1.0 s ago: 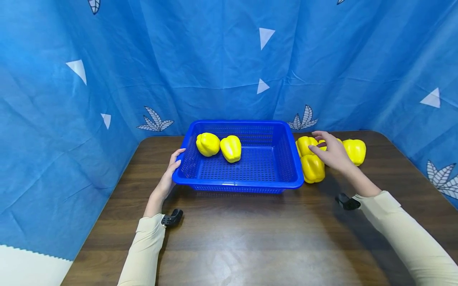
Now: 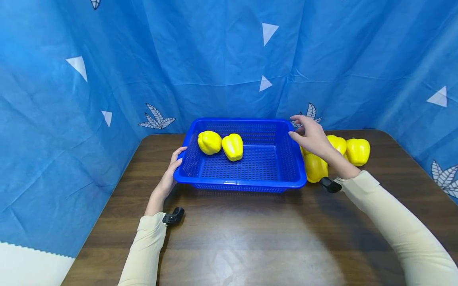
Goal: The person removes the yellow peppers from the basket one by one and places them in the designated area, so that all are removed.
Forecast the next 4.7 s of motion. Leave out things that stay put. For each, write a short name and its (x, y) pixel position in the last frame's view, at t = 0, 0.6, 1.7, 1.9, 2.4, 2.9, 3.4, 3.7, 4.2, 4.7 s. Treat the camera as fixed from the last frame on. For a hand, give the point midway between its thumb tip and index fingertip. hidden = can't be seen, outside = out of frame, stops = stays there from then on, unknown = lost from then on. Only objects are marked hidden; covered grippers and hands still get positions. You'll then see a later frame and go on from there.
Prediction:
right hand: (292, 125) (279, 124) (269, 116) (265, 116) (250, 124) (238, 135) (233, 146) (232, 149) stops

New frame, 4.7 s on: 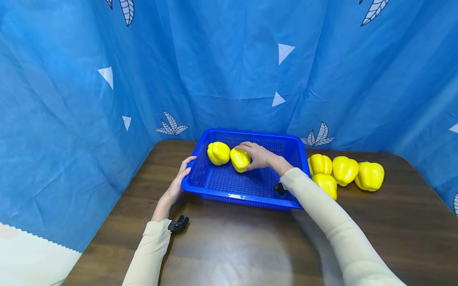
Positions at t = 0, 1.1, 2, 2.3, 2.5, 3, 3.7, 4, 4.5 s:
yellow bell pepper: (240, 159) (243, 150) (255, 143) (263, 143) (269, 144) (283, 144) (301, 145) (309, 147) (325, 153)
right hand: (239, 160) (241, 151) (255, 145) (264, 144) (270, 145) (285, 145) (303, 147) (313, 149) (329, 155)

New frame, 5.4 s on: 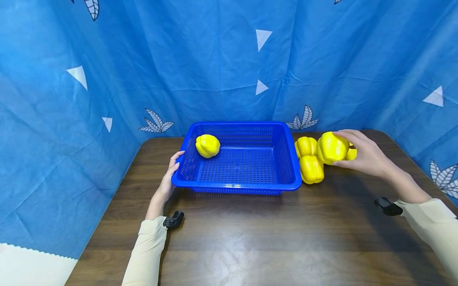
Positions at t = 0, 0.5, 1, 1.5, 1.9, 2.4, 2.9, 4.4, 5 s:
yellow bell pepper: (333, 148) (337, 155) (338, 161) (338, 170) (337, 171) (337, 173) (336, 173) (328, 176) (328, 176)
right hand: (336, 149) (343, 157) (345, 163) (343, 172) (342, 174) (341, 175) (340, 176) (329, 146) (306, 126)

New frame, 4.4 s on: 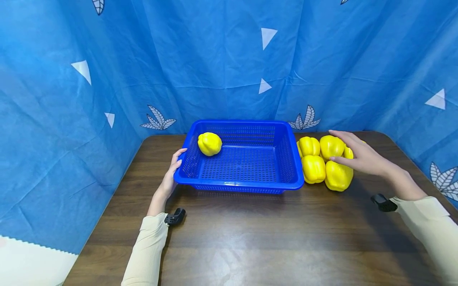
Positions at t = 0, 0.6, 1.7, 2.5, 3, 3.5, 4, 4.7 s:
right hand: (332, 146) (309, 126) (265, 120) (246, 120) (234, 126) (224, 132) (219, 137) (211, 136)

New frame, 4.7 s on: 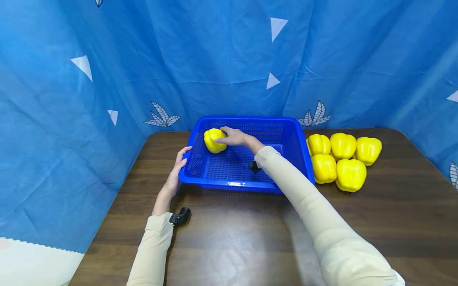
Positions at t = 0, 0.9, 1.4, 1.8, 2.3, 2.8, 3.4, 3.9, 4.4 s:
yellow bell pepper: (215, 141) (214, 144) (218, 139) (224, 135) (231, 132) (242, 127) (261, 119) (277, 120) (294, 118)
right hand: (217, 134) (210, 140) (215, 137) (220, 133) (228, 131) (240, 125) (262, 118) (279, 118) (298, 115)

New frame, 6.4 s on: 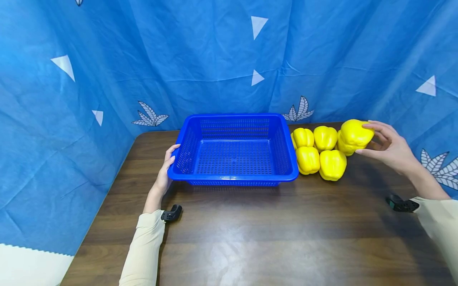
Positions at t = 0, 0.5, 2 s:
yellow bell pepper: (356, 133) (365, 147) (360, 165)
right hand: (364, 138) (374, 150) (367, 169)

